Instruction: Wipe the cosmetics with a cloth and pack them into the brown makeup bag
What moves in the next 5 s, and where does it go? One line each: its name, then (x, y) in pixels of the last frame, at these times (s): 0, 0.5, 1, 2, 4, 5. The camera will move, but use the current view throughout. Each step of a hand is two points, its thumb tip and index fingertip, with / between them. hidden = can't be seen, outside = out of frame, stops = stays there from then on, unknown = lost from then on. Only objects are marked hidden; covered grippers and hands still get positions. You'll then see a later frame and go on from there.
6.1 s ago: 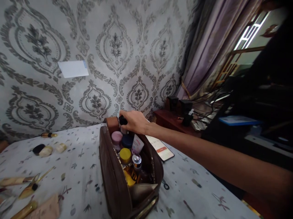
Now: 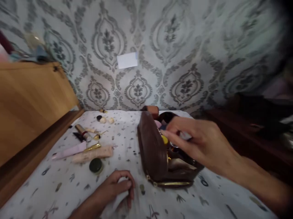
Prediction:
white cloth: (120, 195) (103, 201) (89, 185) hidden hidden hidden
small amber jar with black lid: (99, 118) (99, 118) (99, 118) (99, 118) (100, 119) (108, 134)
left hand: (133, 181)/(133, 188) (116, 169)/(119, 176) (93, 152)/(100, 162) (98, 120)/(101, 114) (96, 121)/(102, 117) (108, 124)/(112, 124)
right hand: (162, 130)/(170, 140) (122, 208)/outside (105, 172)/(112, 183) (111, 171)/(115, 186) stops

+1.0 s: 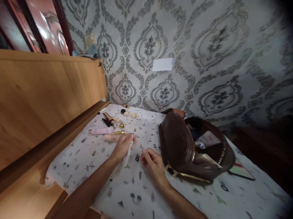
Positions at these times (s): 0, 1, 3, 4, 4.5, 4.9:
white cloth: (128, 155) hidden hidden hidden hidden (157, 155)
small amber jar with black lid: (123, 111) (123, 111) (125, 112) (134, 126) (138, 135) (142, 143)
left hand: (133, 132)/(135, 142) (125, 112)/(128, 108) (122, 113)/(127, 110) (136, 117)/(138, 118) (139, 126)/(140, 127) (160, 150)/(163, 147)
right hand: (142, 149)/(142, 160) (143, 151)/(143, 164) (144, 150)/(144, 164) (143, 151)/(144, 164) (144, 151)/(144, 164) (160, 145)/(144, 149)

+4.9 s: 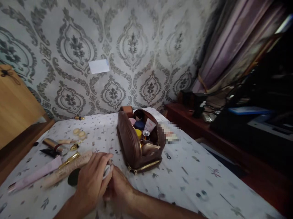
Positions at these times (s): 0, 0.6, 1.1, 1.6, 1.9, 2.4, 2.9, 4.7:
white cloth: (107, 172) (103, 190) (98, 182) (100, 187) (106, 189) (102, 191) (99, 188) hidden
small amber jar with black lid: (99, 157) (110, 177) (106, 175) (108, 178) (111, 168) (111, 171) (107, 173) (134, 109)
left hand: (108, 163)/(112, 156) (107, 157)/(112, 161) (97, 157)/(107, 158) (104, 158)/(111, 160) (104, 164)/(112, 159) (102, 161)/(113, 162) (100, 158)/(106, 163) unknown
right hand: (108, 156)/(97, 168) (115, 167)/(108, 172) (106, 182)/(106, 167) (105, 190)/(108, 172) (113, 171)/(111, 169) (112, 173)/(109, 173) (112, 175)/(109, 172) (134, 113)/(132, 107)

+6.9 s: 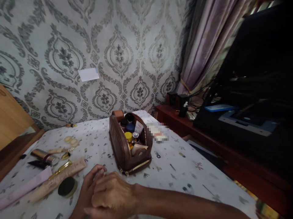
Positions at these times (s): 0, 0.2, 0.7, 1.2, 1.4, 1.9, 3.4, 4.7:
white cloth: hidden hidden (64, 148) (66, 154) (66, 157) hidden (85, 203) (82, 193)
round jar with dark green lid: (67, 187) (67, 187) (67, 187) (67, 187) (67, 187) hidden (92, 186) (90, 201)
small pale yellow jar: (74, 142) (74, 142) (74, 142) (77, 143) (78, 143) (85, 170) hidden hidden
right hand: (82, 214)/(101, 208) (89, 185)/(103, 193) (97, 171)/(105, 189) (96, 173)/(104, 191) (95, 174)/(103, 190) (93, 177)/(101, 191) (97, 192)/(97, 180) outside/(91, 193)

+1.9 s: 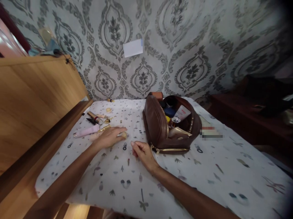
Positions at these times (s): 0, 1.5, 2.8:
white cloth: hidden (125, 155) (122, 149)
round jar with dark green lid: hidden (130, 147) (127, 156)
left hand: (124, 136)/(126, 131) (128, 133)/(131, 136) (123, 134)/(128, 136)
right hand: (131, 141)/(135, 154) (137, 151)/(134, 144) (123, 170)/(129, 151)

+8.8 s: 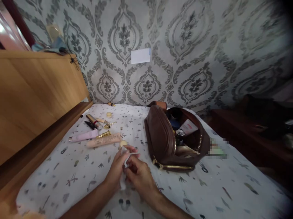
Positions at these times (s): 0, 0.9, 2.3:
right hand: (125, 169)/(126, 170) (124, 169)/(123, 171) (131, 160)/(125, 162)

